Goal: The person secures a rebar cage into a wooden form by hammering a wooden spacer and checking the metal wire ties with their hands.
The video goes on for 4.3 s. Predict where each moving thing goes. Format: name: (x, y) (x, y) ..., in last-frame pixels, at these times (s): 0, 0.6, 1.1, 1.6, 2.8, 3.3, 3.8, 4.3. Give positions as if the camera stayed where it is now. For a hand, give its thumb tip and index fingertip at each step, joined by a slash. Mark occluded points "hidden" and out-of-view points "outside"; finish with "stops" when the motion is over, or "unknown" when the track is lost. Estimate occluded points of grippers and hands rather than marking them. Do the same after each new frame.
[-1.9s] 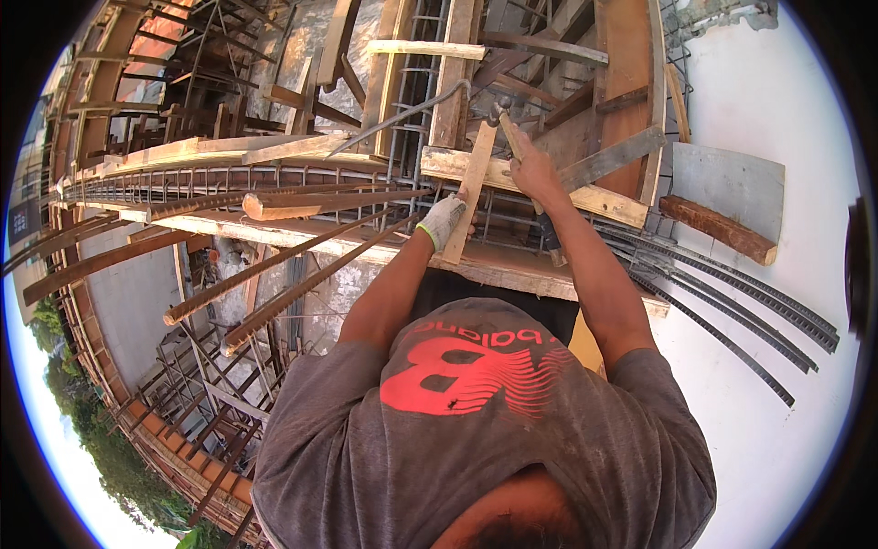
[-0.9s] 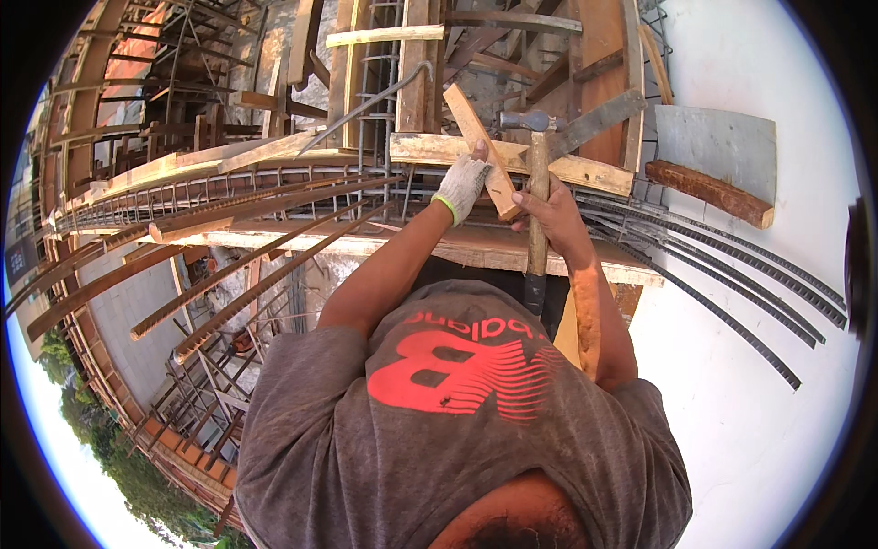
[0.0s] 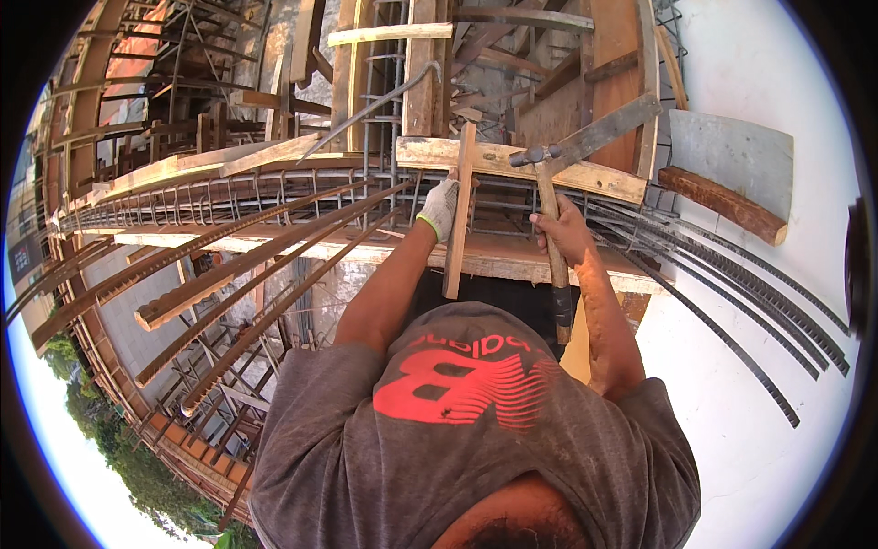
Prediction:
short wooden spacer: (460, 210) (437, 223) (441, 217) (440, 208) (436, 217) (436, 219) (436, 220) (444, 216)
wooden-handled hammer: (551, 220) (527, 216) (516, 205) (495, 197) (483, 185) (477, 160) (474, 191) (492, 210)
left hand: (452, 166)/(474, 189) (455, 205)/(441, 202) stops
right hand: (533, 215)/(541, 209) (511, 215)/(520, 208) (515, 223)/(523, 180) (499, 219)/(504, 182) (491, 205)/(487, 165) (492, 185)/(494, 143) (480, 212)/(478, 170) (495, 227)/(502, 194)

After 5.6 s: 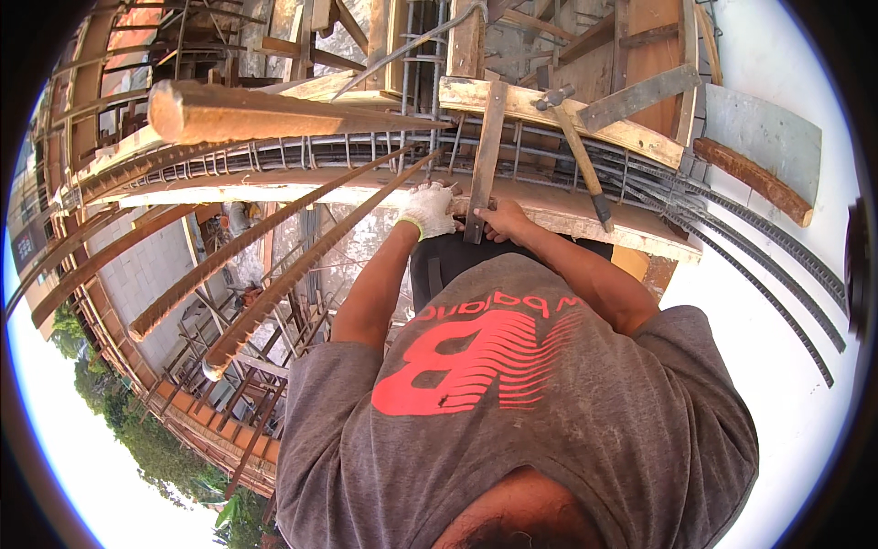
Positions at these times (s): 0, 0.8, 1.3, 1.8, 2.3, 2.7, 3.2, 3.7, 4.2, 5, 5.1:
left hand: (459, 229)/(456, 190) (469, 229)/(461, 195) (429, 256)/(441, 257) (422, 243)/(438, 247) (226, 208)/(238, 182) (96, 323)/(192, 71) (184, 360)/(238, 221) (250, 267)/(293, 214) (299, 376)/(244, 160) (343, 243)/(297, 185) (349, 250)/(304, 185)
right hand: (473, 212)/(483, 221) (691, 205)/(704, 175) (682, 144)/(693, 126) (689, 137)/(696, 115) (692, 187)/(703, 167) (805, 312)/(832, 320) unknown

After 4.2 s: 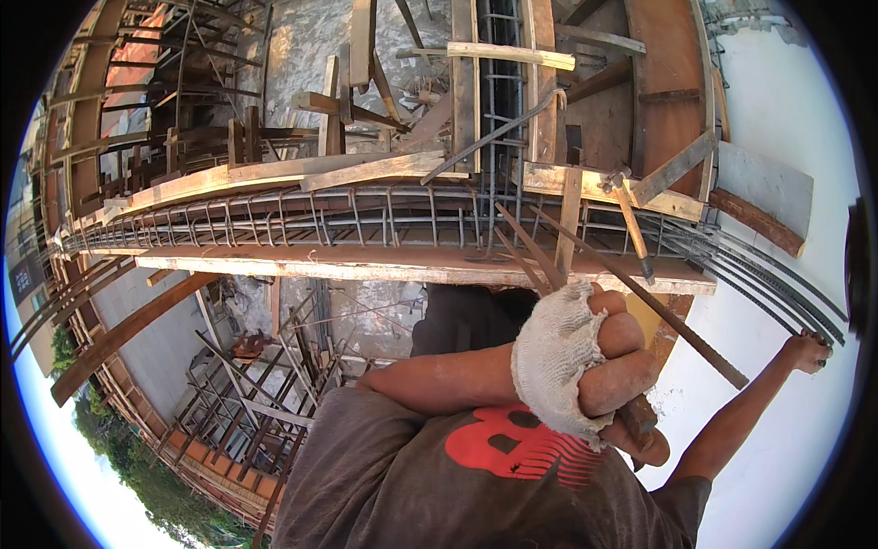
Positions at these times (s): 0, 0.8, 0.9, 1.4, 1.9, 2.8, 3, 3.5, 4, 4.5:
wooden-handled hammer: (631, 222) (631, 222) (631, 222) (631, 222) (631, 222) (631, 222) (631, 222) (633, 224) (619, 226) (614, 229)
hooked metal crowbar: (494, 135) (494, 135) (494, 135) (494, 135) (494, 135) (494, 135) (494, 135) (494, 135) (496, 126) (508, 101)
left hand: (647, 452)/(657, 371) (648, 386)/(638, 365) (643, 387)/(637, 363) (637, 412)/(647, 382) (533, 396)/(584, 270) (371, 228)/(365, 238) (379, 227)/(370, 235) (419, 201)/(404, 192) (431, 177)/(428, 167) (458, 123)/(444, 118)
right hand: (829, 345)/(819, 341) (820, 343)/(811, 333) (814, 340)/(807, 336) (641, 378)/(643, 366) (567, 310)/(570, 301) (561, 261)/(568, 254) (598, 247)/(617, 234) (629, 230)/(639, 217) (611, 232)/(622, 226) (606, 232)/(616, 228)

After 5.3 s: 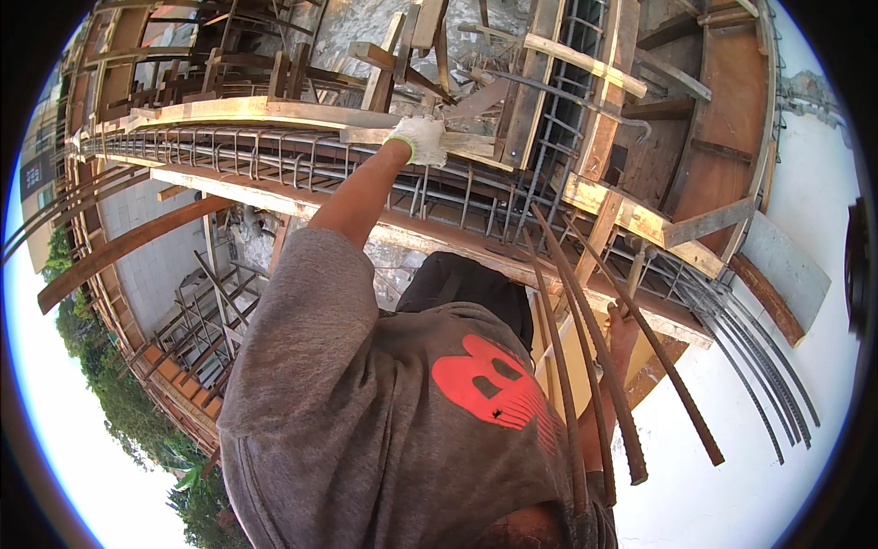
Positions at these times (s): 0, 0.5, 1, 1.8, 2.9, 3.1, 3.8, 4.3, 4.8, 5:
wooden-handled hammer: (630, 292) (632, 148) (658, 35) hidden (520, 128) (596, 129) (637, 314) (618, 290) (657, 327) (675, 272)
left hand: (441, 152)/(435, 133) (444, 150)/(448, 137) (441, 150)/(445, 139) (447, 155)/(447, 139) (443, 158)/(443, 140) (446, 159)/(446, 137) (499, 169)/(499, 137) (579, 406)/(626, 329) (539, 329)/(563, 273) (568, 345)/(598, 293)
right hand: (611, 303)/(615, 302) (632, 192)/(639, 186) (631, 64)/(644, 61) outside (558, 202)/(565, 189) (603, 206)/(616, 194) (593, 322)/(598, 324) (574, 301)/(579, 299) (592, 280)/(595, 277) (613, 218)/(609, 221)

